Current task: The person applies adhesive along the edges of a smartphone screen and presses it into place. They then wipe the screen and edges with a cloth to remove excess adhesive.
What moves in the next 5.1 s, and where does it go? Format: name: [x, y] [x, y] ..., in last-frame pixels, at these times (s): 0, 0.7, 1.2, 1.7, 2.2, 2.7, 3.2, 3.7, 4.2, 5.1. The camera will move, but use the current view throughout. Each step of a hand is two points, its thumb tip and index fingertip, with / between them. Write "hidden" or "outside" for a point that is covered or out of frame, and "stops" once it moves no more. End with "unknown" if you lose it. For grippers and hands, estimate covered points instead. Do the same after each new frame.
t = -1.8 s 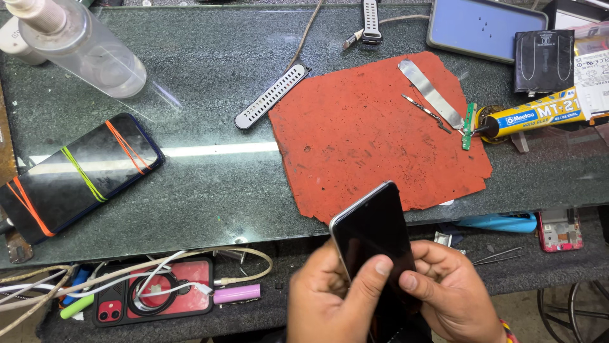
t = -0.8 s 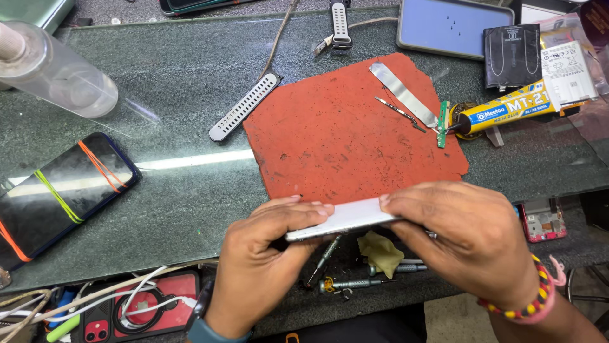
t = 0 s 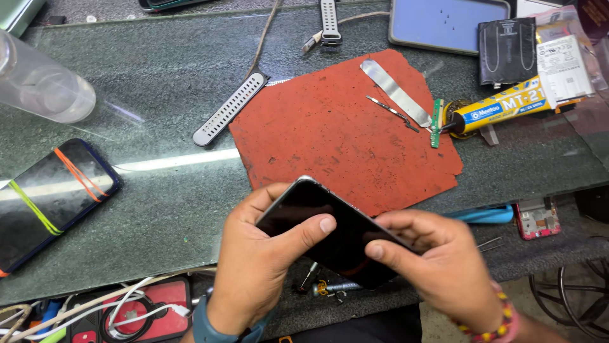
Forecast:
black smartphone with silver frame: [338, 233] [335, 210] [334, 208] [333, 212] [324, 193] [325, 185] [319, 200] [301, 209] [284, 212] [304, 207]
yellow cloth: [389, 261] [400, 264] [355, 211] [342, 138] [441, 165] [380, 186] [363, 138] [367, 171] [286, 188] [362, 170]
left hand: [325, 222]/[313, 200] [340, 177]/[300, 102] [341, 180]/[333, 149] [339, 183]/[333, 156] [380, 214]/[326, 153] [336, 238]/[351, 183] [326, 247]/[356, 202] [343, 259]/[348, 215] [344, 258]/[349, 214] [267, 251]/[204, 217]
right hand: [375, 251]/[368, 226] [408, 268]/[412, 253] [374, 228]/[363, 210] [359, 144]/[351, 133] [459, 170]/[454, 164] [386, 183]/[388, 169] [372, 133]/[370, 122] [368, 166]/[365, 154] [290, 177]/[284, 172] [372, 155]/[363, 150]

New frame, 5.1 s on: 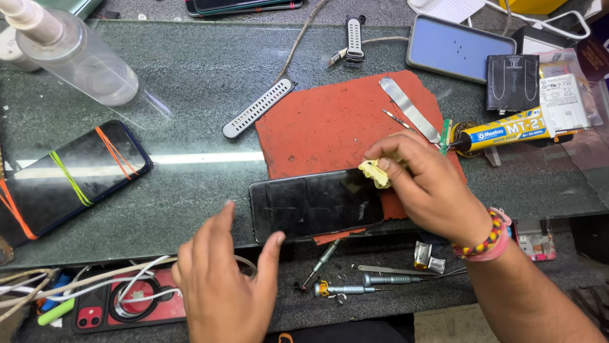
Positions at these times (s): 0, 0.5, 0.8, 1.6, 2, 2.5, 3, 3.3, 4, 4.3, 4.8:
black smartphone with silver frame: [317, 205] [326, 210] [333, 204] [321, 201] [321, 202] [320, 203] [374, 228] [388, 274] [388, 284] [376, 265] [356, 208]
yellow cloth: [375, 172] [384, 252] [341, 301] [386, 194] [365, 155] [464, 172] [420, 210] [410, 225] [388, 261] [415, 268] [447, 276]
left hand: [279, 243]/[226, 204] [303, 189]/[286, 100] [334, 183]/[317, 103] [365, 225]/[367, 189] [363, 226]/[363, 188] [367, 207]/[365, 181] [383, 244]/[369, 180] [391, 292]/[390, 262] [383, 292]/[380, 267] [376, 282]/[372, 264] [358, 208]/[347, 198]
right hand: [384, 162]/[376, 157] [389, 246]/[379, 236] [339, 292]/[332, 287] [391, 198]/[392, 188] [369, 153]/[368, 146] [477, 165]/[467, 156] [417, 247]/[419, 199] [406, 289]/[402, 263] [403, 293]/[397, 272] [421, 258]/[400, 241] [457, 255]/[449, 241]

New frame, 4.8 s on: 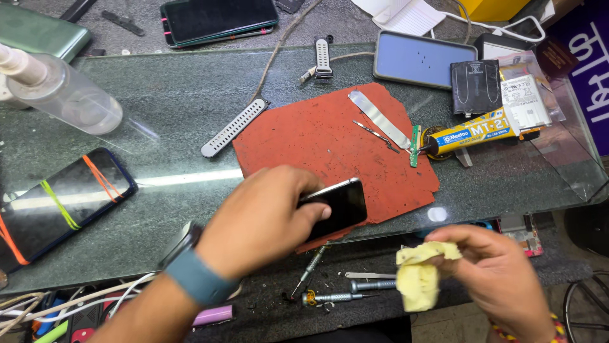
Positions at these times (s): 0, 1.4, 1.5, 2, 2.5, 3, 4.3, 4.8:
black smartphone with silver frame: [328, 212] [315, 215] [314, 219] [323, 209] [324, 211] [325, 210] [339, 264] [334, 286]
yellow cloth: [422, 273] [347, 232] [334, 231] [390, 175] [290, 177] stops
left hand: [326, 210]/[317, 203] [309, 224]/[296, 229] [307, 222]/[300, 227] [313, 222]/[296, 227] [313, 223]/[298, 228] [309, 223]/[298, 228] [341, 288]/[336, 254] [344, 296]/[347, 279]
right hand: [436, 255]/[429, 242] [341, 220]/[332, 205] [328, 221]/[323, 206] [418, 160]/[416, 130] [355, 219]/[364, 209] [345, 220]/[356, 205] [379, 262]/[374, 239] [366, 291]/[377, 282]

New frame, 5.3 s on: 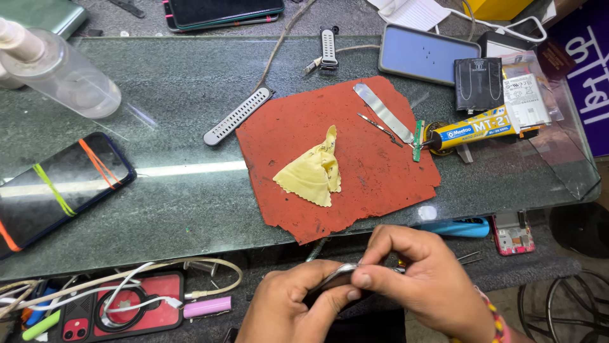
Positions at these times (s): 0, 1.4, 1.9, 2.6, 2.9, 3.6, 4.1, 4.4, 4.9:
black smartphone with silver frame: [335, 279] [329, 284] [330, 283] [341, 287] [356, 286] [339, 284] [336, 285] [322, 294] [309, 279]
left hand: [351, 294]/[351, 278] [335, 292]/[334, 272] [344, 292]/[342, 272] [349, 292]/[347, 272] [354, 299]/[355, 277] [354, 296]/[353, 274] [352, 297]/[349, 280] [308, 273]/[310, 249] [342, 290]/[337, 268]
right hand: [361, 277]/[364, 274] [369, 276]/[360, 259] [358, 280]/[369, 268] [378, 279]/[371, 260] [349, 303]/[371, 274] [362, 287]/[374, 274] [349, 281]/[363, 269] [371, 317]/[355, 269] [362, 292]/[368, 285]

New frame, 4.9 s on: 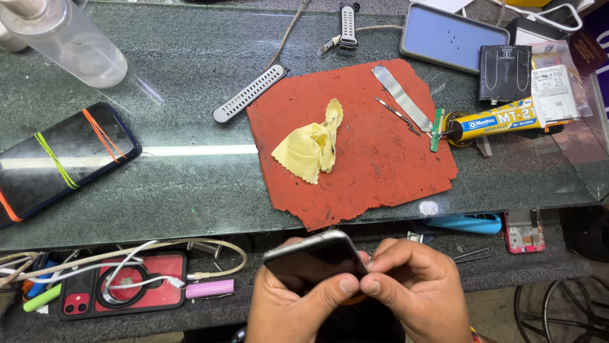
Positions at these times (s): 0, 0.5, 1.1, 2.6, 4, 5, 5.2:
black smartphone with silver frame: [316, 267] [323, 272] [316, 270] [369, 297] [331, 292] [326, 306] [331, 309]
left hand: [351, 280]/[346, 256] [340, 280]/[338, 259] [336, 281]/[333, 260] [324, 321]/[327, 292] [313, 299]/[314, 276] [334, 321]/[334, 296] [335, 320]/[333, 295]
right hand: [369, 282]/[375, 275] [361, 286]/[377, 283] [360, 265]/[369, 268] [433, 302]/[426, 279] [368, 283]/[356, 278] [326, 314]/[365, 291] [355, 298]/[352, 291]

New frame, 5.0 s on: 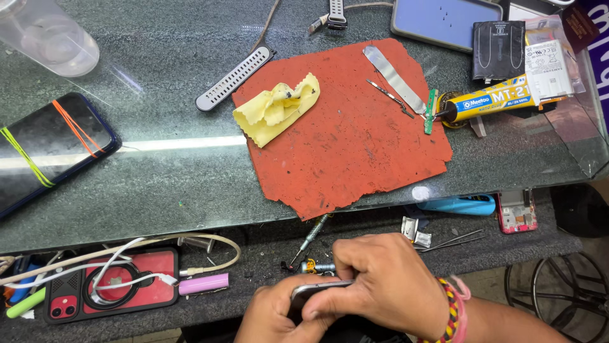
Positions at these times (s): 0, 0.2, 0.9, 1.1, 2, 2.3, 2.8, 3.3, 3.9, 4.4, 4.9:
black smartphone with silver frame: [322, 295] [327, 298] [316, 303] [316, 303] [312, 301] [328, 310] [329, 314] [326, 302] [333, 291] [345, 262] [338, 264]
left hand: [331, 310]/[330, 284] [331, 309]/[329, 283] [341, 317]/[337, 300] [344, 323]/[341, 309] [339, 313]/[337, 299] [348, 325]/[340, 309] [347, 329]/[345, 310] [345, 319]/[339, 302] [344, 308]/[335, 288] [318, 278]/[311, 258] [320, 291]/[323, 253]
right hand: [322, 303]/[361, 279] [352, 287]/[348, 280] [336, 306]/[348, 291] [311, 309]/[353, 285] [320, 304]/[334, 293] [352, 309]/[343, 303] [350, 321]/[348, 307] [353, 307]/[340, 294] [347, 293]/[342, 281] [434, 236]/[413, 209] [394, 266]/[380, 237]

